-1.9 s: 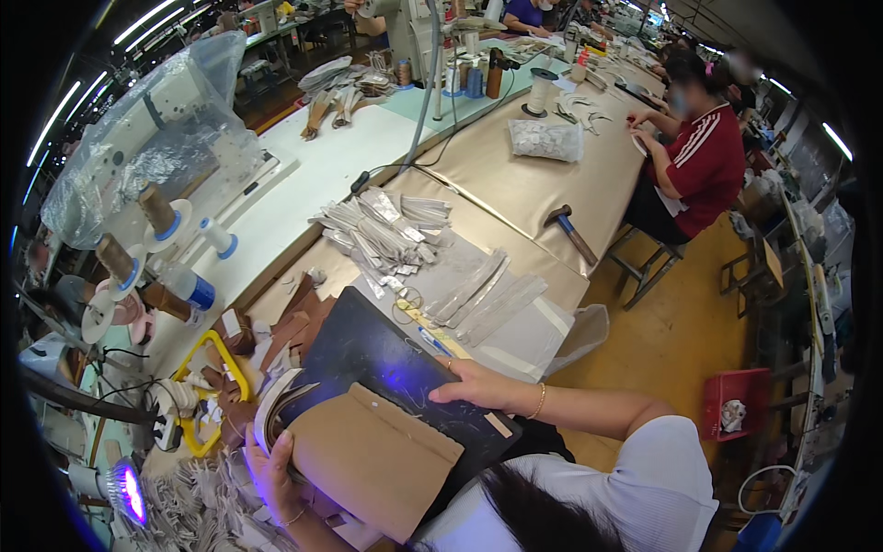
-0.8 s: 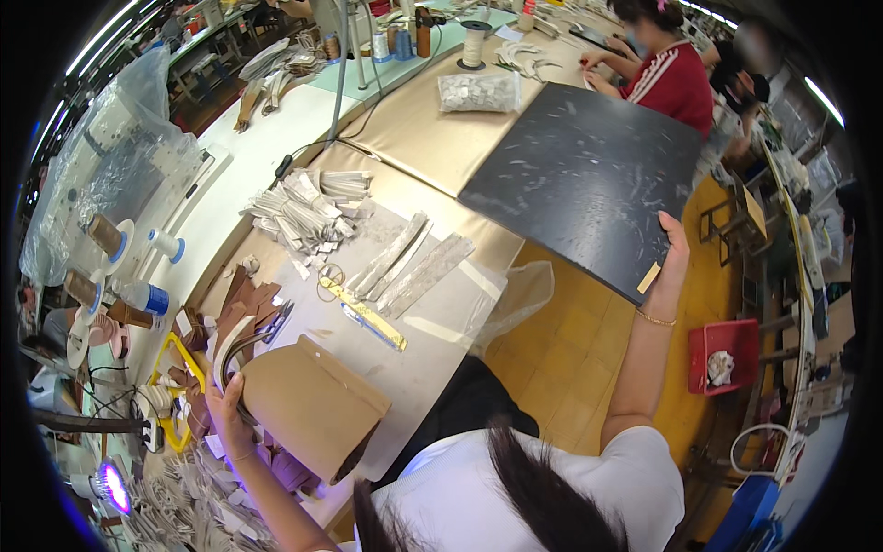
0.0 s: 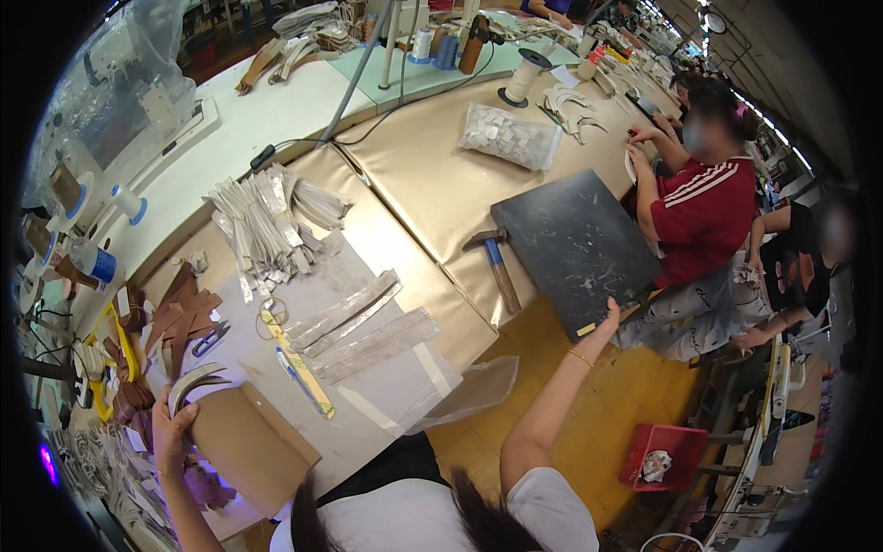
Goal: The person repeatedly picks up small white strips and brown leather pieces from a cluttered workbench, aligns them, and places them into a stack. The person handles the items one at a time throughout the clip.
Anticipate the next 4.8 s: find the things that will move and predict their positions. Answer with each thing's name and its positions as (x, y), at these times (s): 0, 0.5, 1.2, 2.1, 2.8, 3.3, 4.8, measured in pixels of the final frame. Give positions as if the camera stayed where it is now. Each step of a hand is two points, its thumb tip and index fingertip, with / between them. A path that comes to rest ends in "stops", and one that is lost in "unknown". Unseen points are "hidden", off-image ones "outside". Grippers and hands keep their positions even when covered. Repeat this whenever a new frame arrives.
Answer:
black rectangular board: (577, 250) (538, 243) (529, 227) (463, 250) stops
bunch of silvery layered strips: (193, 381) (195, 377) (193, 382) (162, 375) (213, 349) (219, 360) (213, 375)
silvery white strip: (378, 349) (378, 349) (378, 349) (378, 349) (378, 349) (378, 349) (335, 368)
left hand: (194, 408)/(188, 389) (192, 407)/(186, 385) (191, 404)/(187, 385) (178, 397)/(167, 381) (204, 374)/(206, 371) (201, 372)/(188, 364) (161, 495)/(154, 488)
right hand: (612, 299)/(603, 288) (584, 285)/(574, 278) (575, 255)/(577, 255) (322, 229)/(305, 214) (312, 323)/(301, 302) (361, 372)/(351, 363) (328, 376)/(313, 371)

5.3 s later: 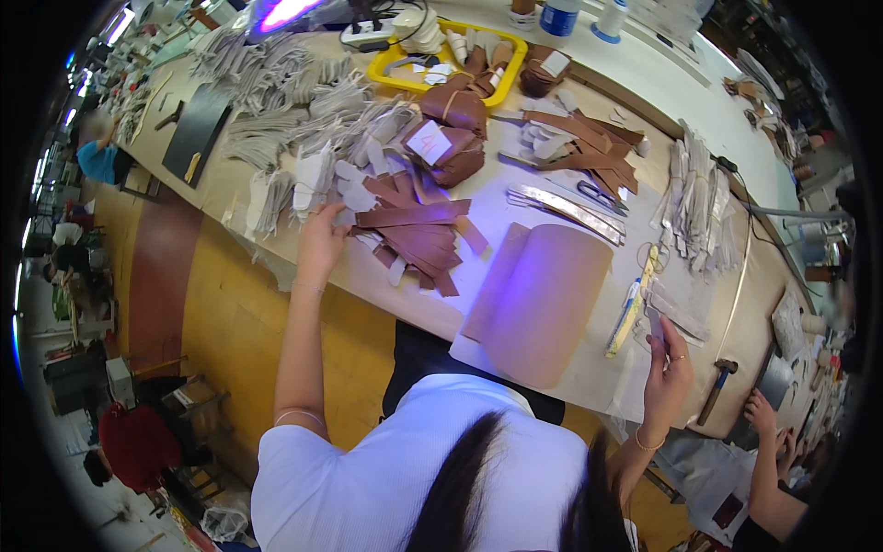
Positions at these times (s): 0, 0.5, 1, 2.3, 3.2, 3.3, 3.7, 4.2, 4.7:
silvery white strip: (657, 328) (651, 337) (650, 342) (553, 332) (543, 320) (544, 320) (551, 325) (547, 322) (554, 328)
brown leather strip with pale tip: hidden (544, 164) (542, 162) (560, 321) (540, 328) (542, 328) (556, 321) stops
left hand: (347, 226)/(341, 207) (343, 219)/(334, 203) (501, 156)/(501, 152) (518, 302)/(528, 302) (520, 318)/(530, 305) (521, 317)/(531, 304) (515, 313)/(517, 292) (514, 312)/(507, 287) (507, 314)/(495, 288)
right hand: (659, 341)/(665, 318) (654, 337)/(657, 321) (657, 336)/(655, 323) (567, 334)/(570, 334) (554, 321)/(561, 323) (554, 322)/(561, 324) (559, 337)/(568, 334) (560, 332)/(571, 334) (561, 341)/(579, 342)

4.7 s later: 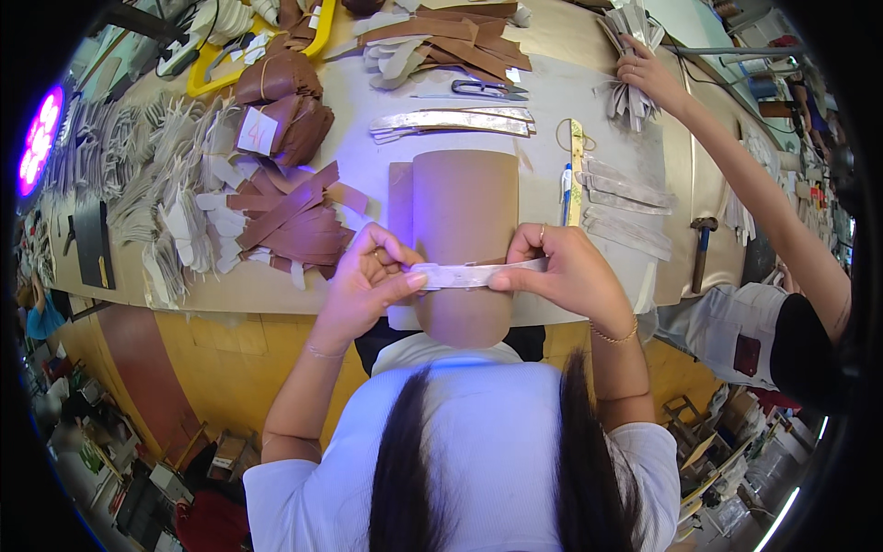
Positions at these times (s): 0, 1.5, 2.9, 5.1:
silvery white strip: (476, 276) (466, 279) (460, 283) (460, 283)
brown leather strip with pale tip: (476, 266) (453, 285) (454, 277) (456, 286)
left hand: (421, 275)/(396, 251) (391, 276)/(367, 253) (383, 279)/(358, 263) (398, 277)/(376, 257)
right hand: (496, 280)/(519, 271) (508, 267)/(510, 271) (510, 261)/(513, 266) (521, 313)/(525, 248)

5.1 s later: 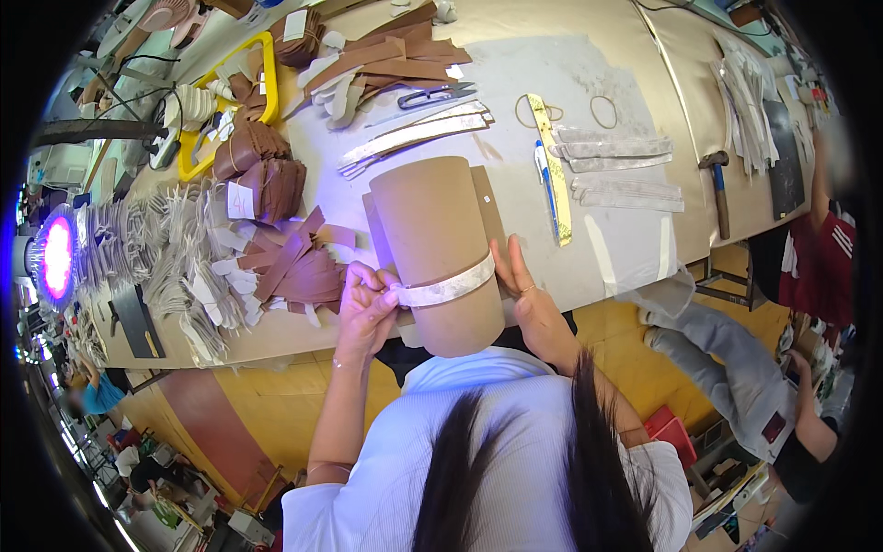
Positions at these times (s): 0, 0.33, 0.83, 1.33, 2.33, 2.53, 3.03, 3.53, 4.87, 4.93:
silvery white strip: (448, 288) (434, 259) (407, 128) stops
brown leather strip with pale tip: (448, 293) (431, 264) (410, 133) hidden hidden hidden hidden hidden hidden hidden
silvery white strip: (626, 196) (626, 196) (626, 196) (626, 196) (625, 192) (629, 182) (447, 295) (426, 296) (445, 293) (445, 293)
brown leather strip with pale tip: hidden hidden hidden (337, 67) (371, 38) (485, 189) (462, 280) (432, 302) (448, 282) (448, 282)
left hand: (394, 296)/(372, 281) (359, 263)/(362, 242) (340, 147)/(343, 134) (303, 107)/(301, 97) (330, 42)/(333, 38) (392, 165)/(397, 131) (401, 291)/(414, 275) (384, 282)/(418, 278) (402, 300)/(393, 277) (402, 300)/(393, 277)
right hand: (512, 305)/(513, 237) (583, 212)/(576, 181) (609, 206)/(604, 186) (614, 206)/(613, 200) (628, 201)/(623, 187) (638, 200)/(635, 178) (481, 290)/(486, 283) (443, 289)/(459, 285) (464, 286)/(488, 282) (464, 286)/(488, 283)

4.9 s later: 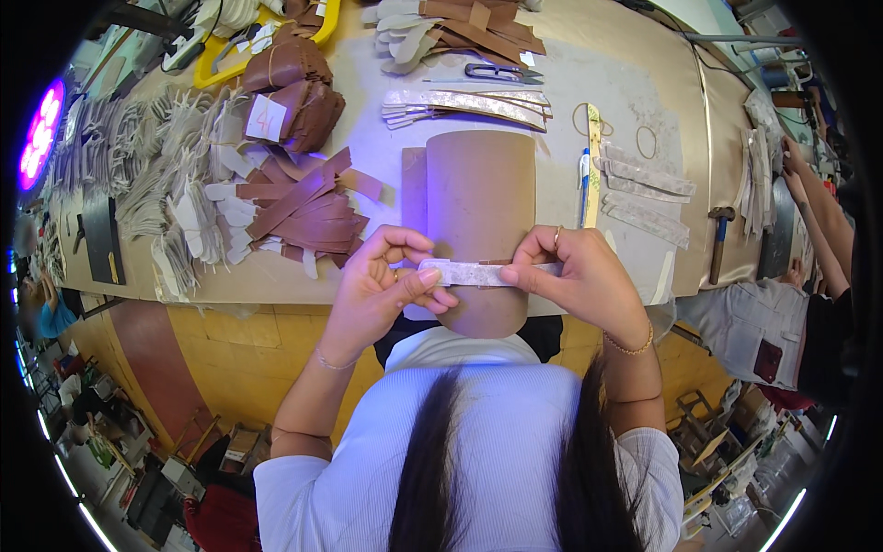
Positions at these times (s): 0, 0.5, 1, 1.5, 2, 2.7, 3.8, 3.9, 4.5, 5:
silvery white strip: (481, 275) (478, 277) (478, 281) (470, 281) (471, 281) (518, 260) (527, 48) (518, 40) (473, 96) (474, 100)
brown leather strip with pale tip: (487, 264) (482, 283) (478, 286) (468, 272) (469, 289) hidden (524, 54) (517, 46) (467, 102) hidden
left hand: (433, 272)/(425, 245) (432, 274)/(408, 247) (403, 275)/(381, 252) (406, 270)/(383, 248) (410, 274)/(384, 251) (412, 270)/(383, 244) (446, 37)/(460, 19) (465, 27)/(475, 13) (395, 94)/(396, 81) (391, 27)/(375, 23)
right hand: (506, 272)/(525, 274) (511, 277)/(539, 274) (544, 271)/(544, 278) (521, 266)/(521, 272) (524, 258)/(518, 267) (455, 355)/(443, 279) (671, 269)/(637, 237) (666, 268)/(630, 241) (642, 239)/(647, 224) (633, 228)/(638, 216)

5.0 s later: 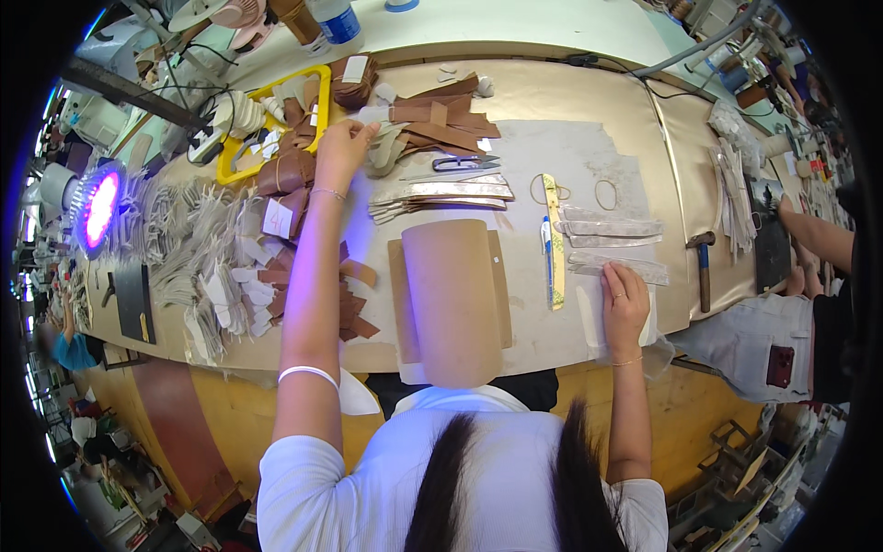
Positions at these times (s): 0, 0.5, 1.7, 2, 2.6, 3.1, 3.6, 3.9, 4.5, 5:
brown leather strip with pale tip: hidden hidden (420, 111) (418, 114) (463, 138) (453, 313) (469, 314) (475, 313) (467, 320) (443, 336)
silvery white strip: (618, 268) (618, 268) (618, 268) (618, 268) (618, 268) (618, 268) (588, 287) (589, 295) (340, 371) (329, 356)
left hand: (373, 130)/(361, 126) (374, 122)/(365, 107) (378, 93)/(382, 98) (369, 98)/(380, 101) (393, 134)/(397, 110) (403, 319)/(403, 305) (429, 315)/(435, 300) (429, 315)/(436, 298) (407, 313)/(435, 312) (411, 319)/(435, 314)
right hand: (608, 278)/(609, 266) (605, 273)/(608, 262) (440, 110)/(445, 108) (460, 134)/(462, 132) (542, 169)/(542, 152) (605, 278)/(604, 265) (613, 273)/(614, 264) (614, 273)/(615, 269) (482, 327)/(486, 322) (445, 327)/(457, 323)

